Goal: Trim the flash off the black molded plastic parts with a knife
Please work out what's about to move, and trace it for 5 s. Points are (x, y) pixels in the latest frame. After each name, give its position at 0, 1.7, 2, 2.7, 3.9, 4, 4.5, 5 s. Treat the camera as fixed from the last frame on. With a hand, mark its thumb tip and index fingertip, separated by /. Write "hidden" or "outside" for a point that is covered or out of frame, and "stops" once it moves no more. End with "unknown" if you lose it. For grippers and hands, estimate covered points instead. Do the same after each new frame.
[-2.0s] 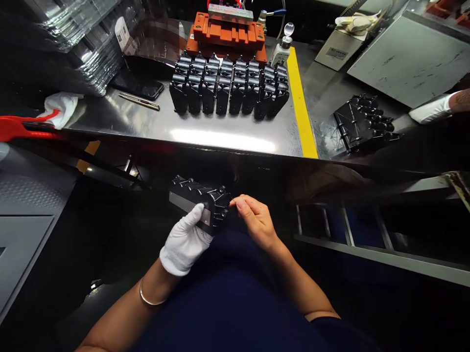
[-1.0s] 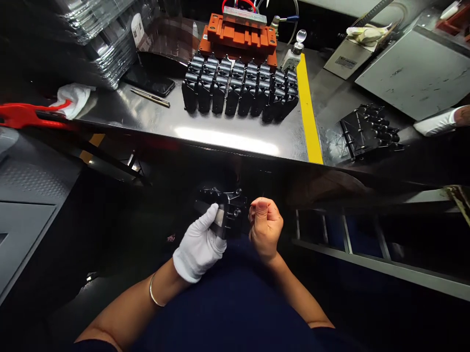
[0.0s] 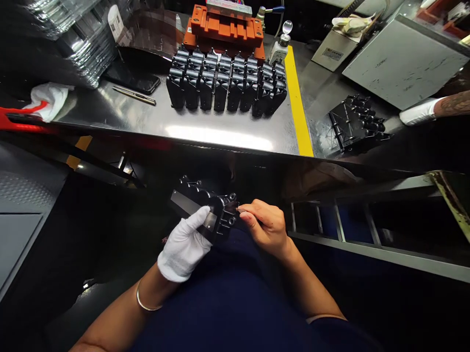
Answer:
black molded plastic part: (205, 208) (180, 198) (180, 201) (191, 203) (202, 206) (205, 209) (206, 209) (209, 210)
slim metal trimming knife: (243, 210) (236, 214) (237, 217) (252, 206) (268, 225) (269, 220) (268, 216) (267, 213)
left hand: (206, 214)/(206, 205) (198, 218)/(193, 195) (203, 220)/(197, 212) (209, 223)/(213, 211) (217, 214)/(220, 212) (219, 214)/(222, 210) stops
right hand: (241, 215)/(233, 214) (232, 216)/(225, 226) (233, 217)/(232, 232) (240, 201)/(239, 197) (243, 248)/(256, 250) (244, 237)/(254, 240) (240, 226)/(253, 232) (240, 228)/(251, 232)

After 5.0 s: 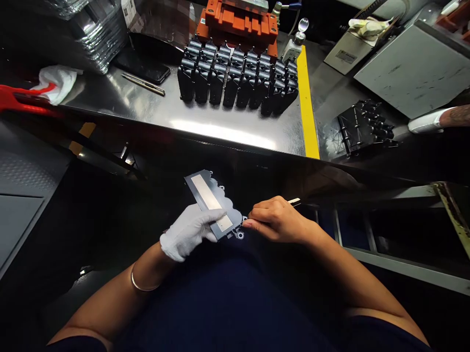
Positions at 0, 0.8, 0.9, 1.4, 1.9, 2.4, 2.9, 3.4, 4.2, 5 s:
black molded plastic part: (214, 204) (211, 203) (214, 204) (231, 217) (220, 221) (217, 248) (217, 256) (223, 234) stops
slim metal trimming knife: (272, 211) (271, 214) (271, 222) (272, 226) (255, 199) (258, 227) (257, 229) (246, 218) (247, 218) (248, 223)
left hand: (227, 208)/(229, 207) (226, 208)/(229, 206) (222, 205)/(226, 206) (221, 206)/(228, 216) (220, 203)/(217, 205) (228, 223)/(224, 227) (232, 233)/(229, 235) (224, 214)/(220, 215) (225, 216)/(221, 216) (223, 212)/(220, 215)
right hand: (245, 224)/(254, 228) (246, 235)/(259, 238) (249, 243)/(263, 246) (240, 243)/(236, 211) (244, 206)/(238, 194) (238, 229)/(231, 229) (239, 230)/(238, 234) (239, 217)/(239, 229) (242, 216)/(241, 230) (248, 222)/(246, 235)

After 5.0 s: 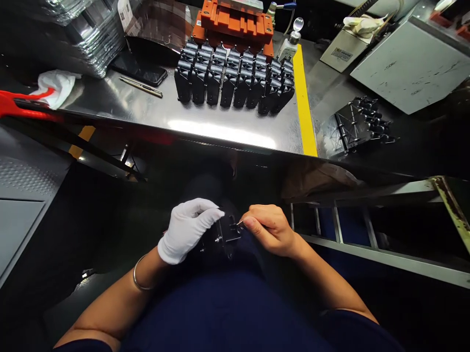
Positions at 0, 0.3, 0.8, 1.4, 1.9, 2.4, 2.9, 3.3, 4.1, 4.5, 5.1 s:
black molded plastic part: (220, 236) (221, 235) (219, 244) (221, 230) (220, 224) (213, 218) (215, 220) (217, 217) (218, 220) (220, 221) (222, 214)
slim metal trimming knife: (247, 221) (247, 220) (250, 232) (257, 219) (258, 214) (254, 205) (256, 207) (252, 212) (256, 217) (258, 223) (258, 213)
left hand: (222, 210)/(219, 214) (222, 210)/(219, 214) (226, 219)/(223, 222) (221, 205)/(219, 210) (220, 198)/(219, 206) (218, 181)/(213, 201) (218, 184)/(212, 203) (219, 185)/(216, 202) (215, 191)/(213, 198) (217, 195)/(215, 201) (218, 186)/(216, 193)
right hand: (247, 220)/(245, 233) (244, 220)/(243, 230) (249, 242)/(250, 248) (236, 242)/(254, 236) (234, 230)/(253, 227) (246, 203)/(243, 210) (241, 204)/(240, 210) (247, 212)/(245, 223) (236, 247)/(248, 232) (242, 241)/(251, 233) (241, 206)/(244, 215)

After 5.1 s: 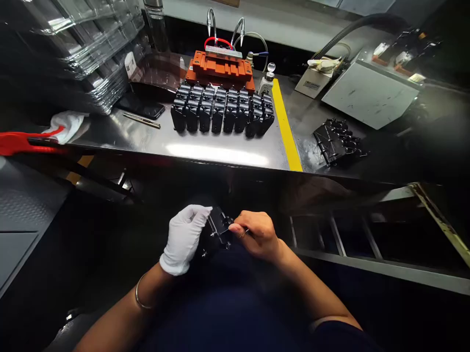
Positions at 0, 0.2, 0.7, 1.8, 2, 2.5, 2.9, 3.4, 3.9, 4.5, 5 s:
black molded plastic part: (214, 233) (215, 223) (215, 229) (215, 239) (213, 232) (293, 134) (273, 112) stops
black molded plastic part: (336, 140) (336, 140) (336, 140) (336, 140) (336, 140) (336, 140) (336, 140) (334, 141) (276, 157) (222, 181) (222, 182)
slim metal trimming knife: (248, 230) (257, 211) (252, 230) (255, 226) (254, 232) (313, 200) (343, 183) (370, 168) (304, 172) (248, 156) (253, 159)
left hand: (210, 206)/(209, 213) (200, 210)/(200, 214) (201, 218)/(200, 222) (210, 215)/(207, 222) (202, 205)/(202, 212) (218, 192)/(217, 197) (214, 195)/(212, 201) (219, 193)/(217, 199) (241, 185)/(237, 183) (218, 185)/(217, 181) (219, 185)/(220, 187)
right hand: (232, 224)/(235, 233) (245, 211)/(243, 217) (234, 227)/(230, 218) (227, 247)/(248, 242) (236, 247)/(242, 238) (288, 141)/(289, 146) (276, 108)/(279, 114) (335, 145)/(346, 140) (286, 167)/(283, 169) (244, 155)/(244, 158) (238, 155)/(243, 161)

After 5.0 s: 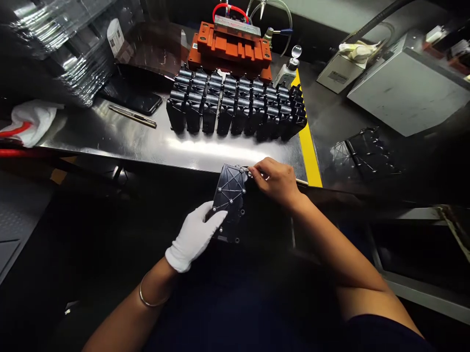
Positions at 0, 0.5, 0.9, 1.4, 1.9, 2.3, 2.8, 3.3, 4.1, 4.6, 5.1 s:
slim metal trimming knife: (269, 176) (273, 180) (275, 179) (278, 191) (279, 191) (277, 194) (277, 194) (280, 183) (278, 182) (274, 187) (273, 202)
right hand: (251, 170)/(255, 176) (251, 172)/(255, 178) (253, 172)/(257, 178) (253, 186)/(256, 192) (251, 188)/(256, 194) (251, 189)/(255, 193) (253, 188)/(256, 193) (249, 186)/(258, 189) (248, 183)/(256, 188) (249, 186)/(254, 191) (251, 191)/(254, 199)

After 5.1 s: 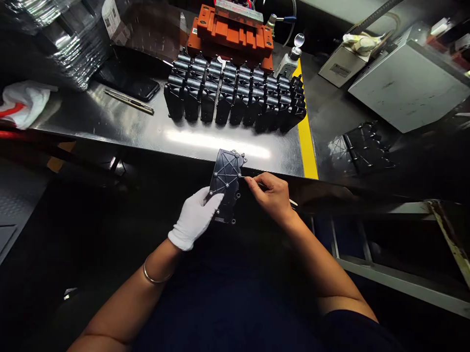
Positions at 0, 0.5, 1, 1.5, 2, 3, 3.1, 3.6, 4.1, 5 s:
black molded plastic part: (226, 185) (222, 219) (205, 219) (193, 225) (194, 225) (194, 226) (192, 226) (160, 221) (152, 236) (133, 222)
slim metal trimming knife: (269, 190) (272, 191) (250, 230) (244, 228) (217, 257) (257, 240) (255, 243) (219, 237) (219, 233) (228, 252)
left hand: (223, 194)/(223, 197) (214, 229)/(217, 226) (204, 229)/(203, 223) (200, 236)/(193, 223) unknown
right hand: (248, 178)/(251, 187) (251, 192)/(252, 190) (241, 222)/(236, 213) (240, 235)/(234, 223) (210, 260)/(202, 252) (229, 245)/(232, 218) (225, 243)/(229, 220) (221, 242)/(214, 236) (217, 237)/(210, 224) (219, 256)/(219, 251)

